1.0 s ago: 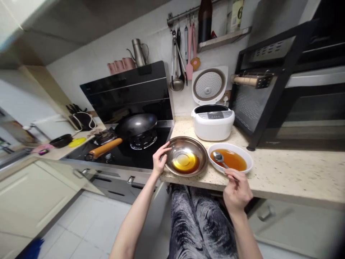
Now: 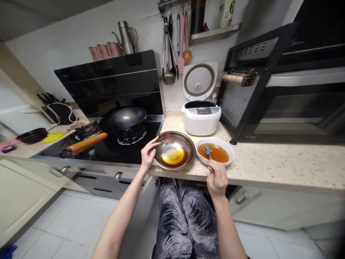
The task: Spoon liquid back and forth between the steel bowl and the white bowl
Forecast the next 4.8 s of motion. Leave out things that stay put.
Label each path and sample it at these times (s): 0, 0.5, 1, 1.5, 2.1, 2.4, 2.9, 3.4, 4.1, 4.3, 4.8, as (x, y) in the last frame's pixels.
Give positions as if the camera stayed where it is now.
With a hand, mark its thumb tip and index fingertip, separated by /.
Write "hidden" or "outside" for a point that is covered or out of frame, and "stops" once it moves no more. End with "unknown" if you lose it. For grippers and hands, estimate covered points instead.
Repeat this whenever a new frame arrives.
metal spoon: (210, 156) (212, 156) (194, 160) (186, 163) (184, 162) (183, 162) (183, 161) (185, 160) (187, 159) (189, 159) (201, 156)
right hand: (210, 167)/(204, 164) (215, 168)/(209, 165) (206, 169)/(201, 169) (195, 167)/(190, 168) (195, 166)/(190, 168) (194, 166)/(189, 168) (195, 166)/(190, 168) (199, 166)/(195, 167) (202, 166)/(197, 167) (204, 166)/(199, 167) (217, 164)/(212, 165)

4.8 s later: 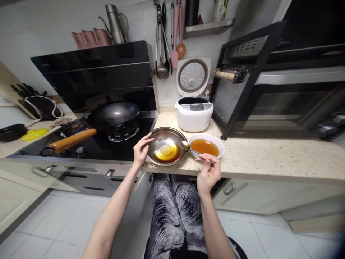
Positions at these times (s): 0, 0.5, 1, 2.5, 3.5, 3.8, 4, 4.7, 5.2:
metal spoon: (194, 151) (203, 151) (199, 151) (178, 158) (178, 157) (182, 154) (186, 152) (200, 151) (199, 150)
right hand: (209, 159)/(204, 160) (211, 161)/(207, 160) (200, 163)/(193, 159) (187, 162)/(183, 163) (191, 162)/(187, 163) (196, 161)/(192, 162) (201, 159)/(197, 160) (205, 161)/(200, 158) (207, 164)/(203, 161)

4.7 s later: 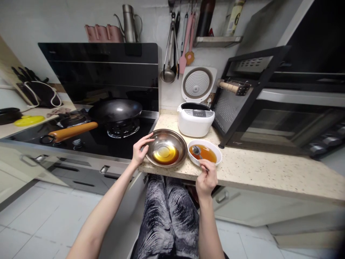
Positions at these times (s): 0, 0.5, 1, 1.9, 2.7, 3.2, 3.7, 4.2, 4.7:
metal spoon: (199, 156) (199, 155) (180, 160) (177, 161) (176, 161) (176, 161) (179, 160) (184, 156) (202, 156)
right hand: (203, 167)/(199, 163) (205, 169)/(201, 166) (190, 166)/(186, 166) (187, 166)/(182, 166) (188, 166)/(182, 167) (188, 167)/(183, 168) (192, 166)/(188, 167) (201, 164)/(196, 165) (216, 166)/(211, 165)

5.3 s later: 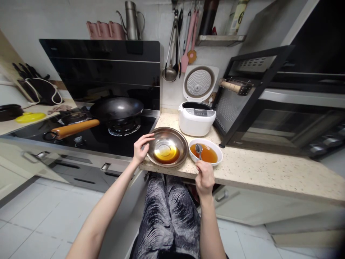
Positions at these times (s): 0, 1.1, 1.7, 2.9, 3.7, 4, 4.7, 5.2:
metal spoon: (200, 155) (179, 161) (178, 160) (178, 159) (201, 153) (205, 155) (204, 155) (183, 159)
right hand: (199, 167)/(193, 166) (190, 166)/(185, 167) (189, 166)/(184, 167) (194, 166)/(189, 167) (218, 164)/(212, 164) (215, 166)/(210, 164) (207, 167)/(203, 165) (196, 167)/(191, 168)

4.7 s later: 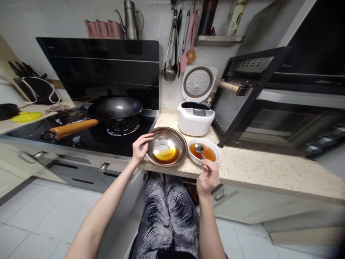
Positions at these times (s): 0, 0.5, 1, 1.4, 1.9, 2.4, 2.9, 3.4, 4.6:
metal spoon: (203, 155) (182, 159) (178, 161) (177, 160) (176, 160) (176, 158) (185, 153) (200, 153) (195, 156)
right hand: (206, 166)/(202, 164) (195, 167)/(190, 167) (188, 165)/(183, 166) (185, 165)/(182, 164) (186, 165)/(182, 168) (188, 165)/(184, 168) (198, 163)/(193, 164) (214, 162)/(209, 162) (208, 171)/(203, 170)

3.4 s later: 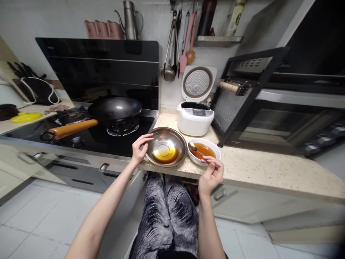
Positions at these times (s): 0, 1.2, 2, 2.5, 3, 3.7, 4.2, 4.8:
metal spoon: (200, 153) (195, 156) (178, 162) (177, 162) (175, 161) (182, 157) (198, 154) (199, 154)
right hand: (214, 162)/(208, 162) (207, 171)/(202, 170) (189, 166)/(184, 168) (188, 166)/(183, 168) (189, 166)/(184, 168) (198, 164)/(193, 165) (214, 163)/(209, 163) (202, 167)/(196, 164)

